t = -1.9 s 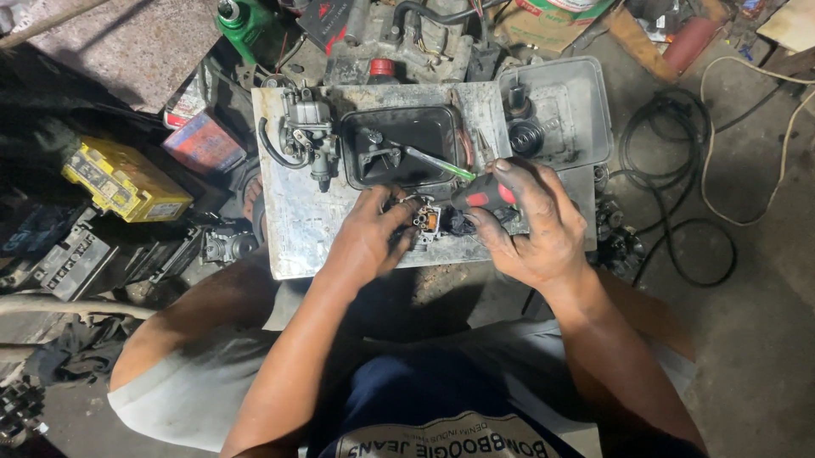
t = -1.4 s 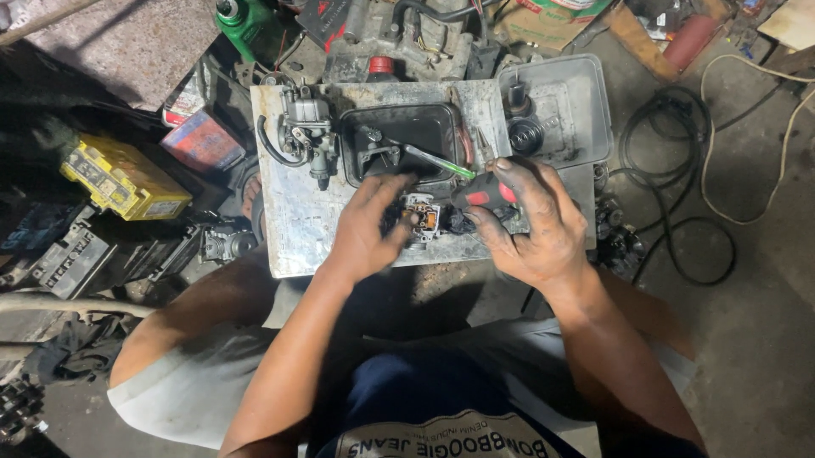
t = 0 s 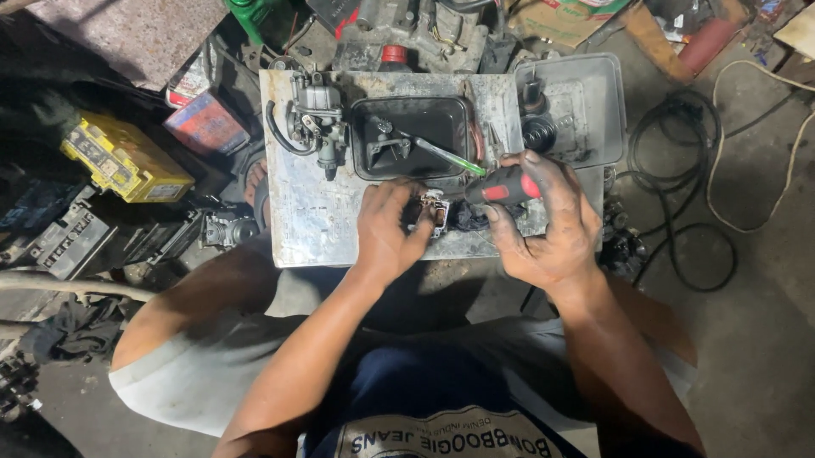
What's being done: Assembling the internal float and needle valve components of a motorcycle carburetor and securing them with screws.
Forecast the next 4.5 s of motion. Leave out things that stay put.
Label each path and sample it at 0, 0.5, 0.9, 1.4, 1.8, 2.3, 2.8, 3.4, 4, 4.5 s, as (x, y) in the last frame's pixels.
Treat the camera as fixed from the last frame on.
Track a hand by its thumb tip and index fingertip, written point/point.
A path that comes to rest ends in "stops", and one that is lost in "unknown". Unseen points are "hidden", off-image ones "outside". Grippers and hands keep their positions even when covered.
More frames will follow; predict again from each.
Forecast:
red and black screwdriver: (488, 190) (495, 178) (519, 178) (464, 218) (462, 222) (468, 218) (462, 194) (438, 189) (480, 176) (499, 184)
orange carburetor float: (430, 214) (432, 216) (432, 217) (434, 219) (432, 220) (433, 215) (397, 199) (397, 207) (404, 209) (429, 203)
open metal carburetor body: (434, 214) (427, 213) (427, 210) (425, 218) (418, 221) (416, 222) (409, 218) stops
left hand: (434, 210)/(426, 194) (427, 214)/(426, 198) (419, 234)/(417, 207) (419, 232)/(415, 212) (421, 229)/(414, 202) (418, 234)/(421, 197) (393, 210)/(391, 178) (388, 216)/(388, 184) (402, 225)/(392, 191) (426, 225)/(415, 192)
right hand: (496, 201)/(527, 153) (469, 196)/(490, 168) (496, 200)/(504, 181) (437, 236)/(451, 227) (445, 233)/(451, 222) (445, 231)/(455, 216) (443, 212)/(442, 202) (435, 212)/(443, 211) (458, 189)/(454, 186) (467, 199)/(462, 188)

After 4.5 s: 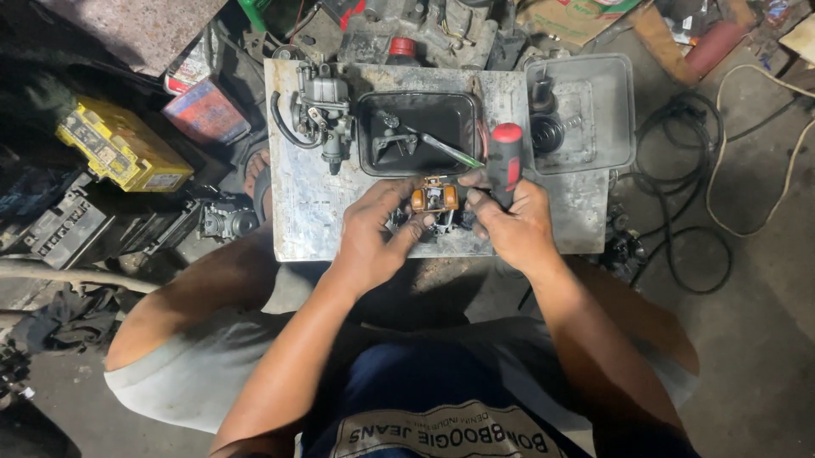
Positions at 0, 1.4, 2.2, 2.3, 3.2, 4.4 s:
red and black screwdriver: (504, 178) (495, 179) (503, 176) (503, 176) (518, 180) (525, 181)
orange carburetor float: (434, 196) (440, 181) (455, 188) (457, 192) (463, 204) (465, 215)
left hand: (431, 218)/(420, 184) (428, 194)/(431, 194) (442, 199)/(444, 191) (448, 207)/(444, 192) (454, 235)/(439, 193) (442, 225)/(446, 201)
right hand: (471, 192)/(466, 181) (457, 200)/(463, 191) (454, 196)/(475, 183) (458, 199)/(477, 184) (469, 217)/(486, 179) (489, 194)/(488, 180)

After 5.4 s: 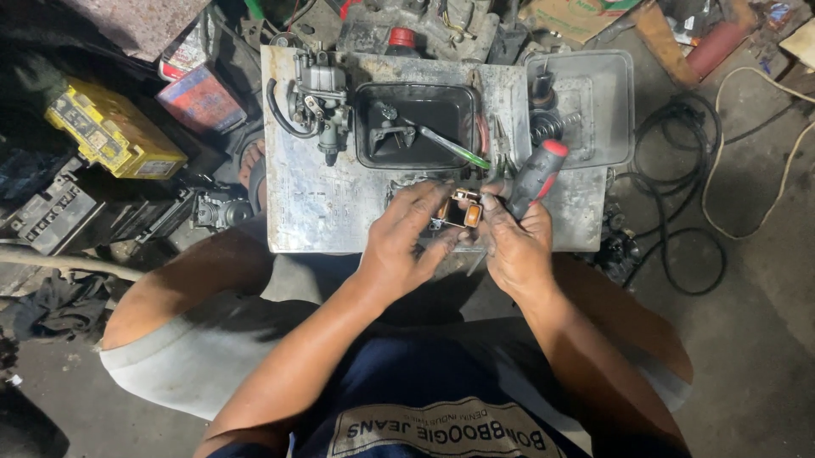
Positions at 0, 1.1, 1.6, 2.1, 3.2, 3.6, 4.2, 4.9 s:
red and black screwdriver: (528, 190) (529, 185) (530, 188) (523, 189) (520, 187) (509, 192) (489, 197) (470, 206)
orange carburetor float: (461, 210) (453, 211) (456, 216) (458, 219) (458, 221) (440, 207) stops
left hand: (460, 228)/(450, 184) (456, 232)/(454, 188) (458, 235)/(462, 192) (457, 239)/(459, 197) (455, 238)/(464, 203) (444, 220)/(436, 181) (430, 224)/(433, 184) (419, 219)/(427, 189)
right hand: (484, 196)/(483, 187) (486, 200)/(489, 189) (472, 208)/(489, 181) (474, 215)/(487, 183) (475, 220)/(483, 193) (465, 208)/(473, 192) (453, 212)/(463, 198) (441, 219)/(450, 208)

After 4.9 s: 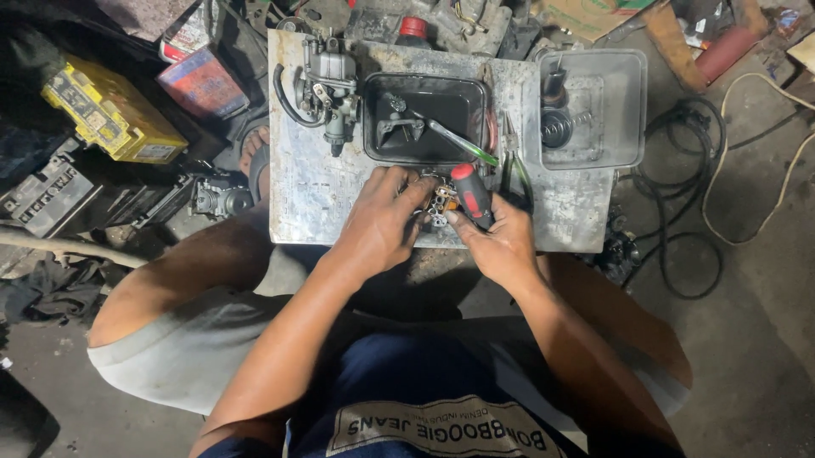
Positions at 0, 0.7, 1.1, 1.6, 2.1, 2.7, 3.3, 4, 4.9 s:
left hand: (426, 215)/(436, 184) (426, 215)/(437, 186) (423, 217)/(436, 184) (420, 215)/(434, 184) (417, 213)/(433, 185) (419, 216)/(434, 184) (428, 210)/(443, 191) (431, 197)/(428, 171) (431, 204)/(438, 185)

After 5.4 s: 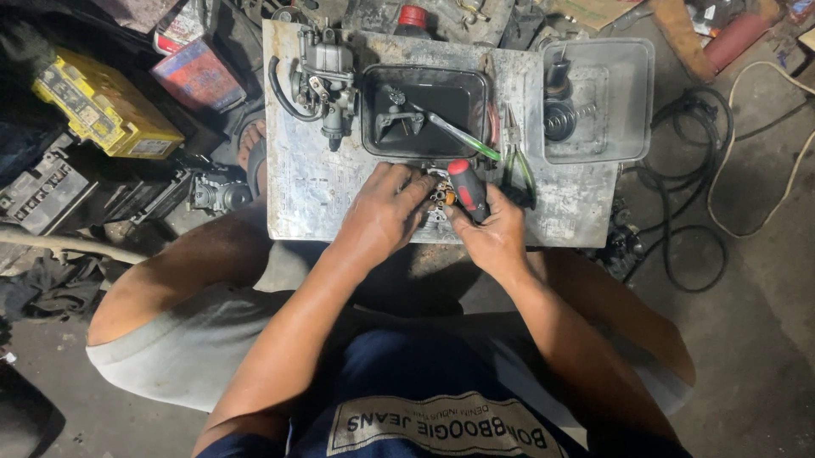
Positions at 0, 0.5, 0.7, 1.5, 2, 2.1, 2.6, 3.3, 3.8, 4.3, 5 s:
red and black screwdriver: (472, 197) (475, 195) (495, 187) (488, 187) (552, 164) (573, 157) (546, 158) (534, 162) (538, 163) (524, 165) (493, 172)
left hand: (429, 199)/(436, 181) (428, 204)/(439, 188) (430, 209)/(442, 178) (438, 179)/(428, 154) (444, 182)/(434, 163) stops
right hand: (445, 212)/(458, 199) (448, 211)/(462, 195) (465, 200)/(473, 185) (463, 202)/(467, 179) (528, 177)/(530, 144) (546, 180)/(546, 141) (516, 171)/(528, 145) (496, 168)/(513, 158) (503, 165)/(521, 162) (491, 170)/(508, 158) (467, 180)/(556, 116)

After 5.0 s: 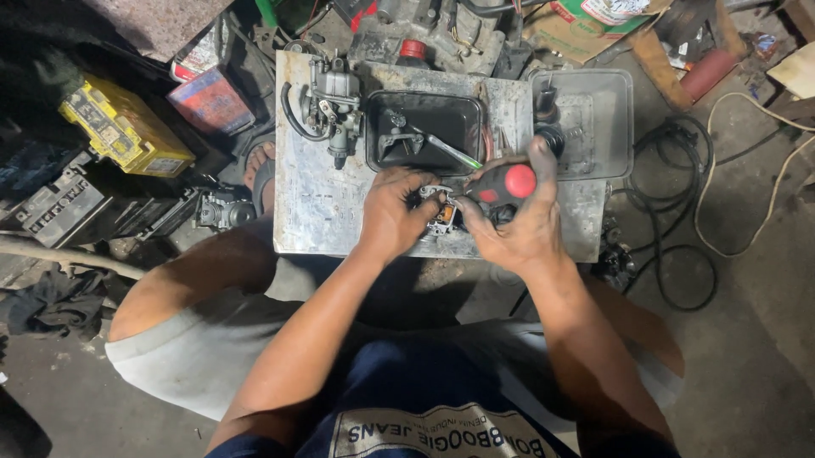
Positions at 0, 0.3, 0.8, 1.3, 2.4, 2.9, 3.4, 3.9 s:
right hand: (465, 197)/(544, 139) (459, 205)/(510, 165) (467, 206)/(501, 159) (501, 198)/(507, 153) (475, 195)/(508, 145) (478, 209)/(506, 146) (496, 212)/(504, 148) (499, 200)/(512, 142)

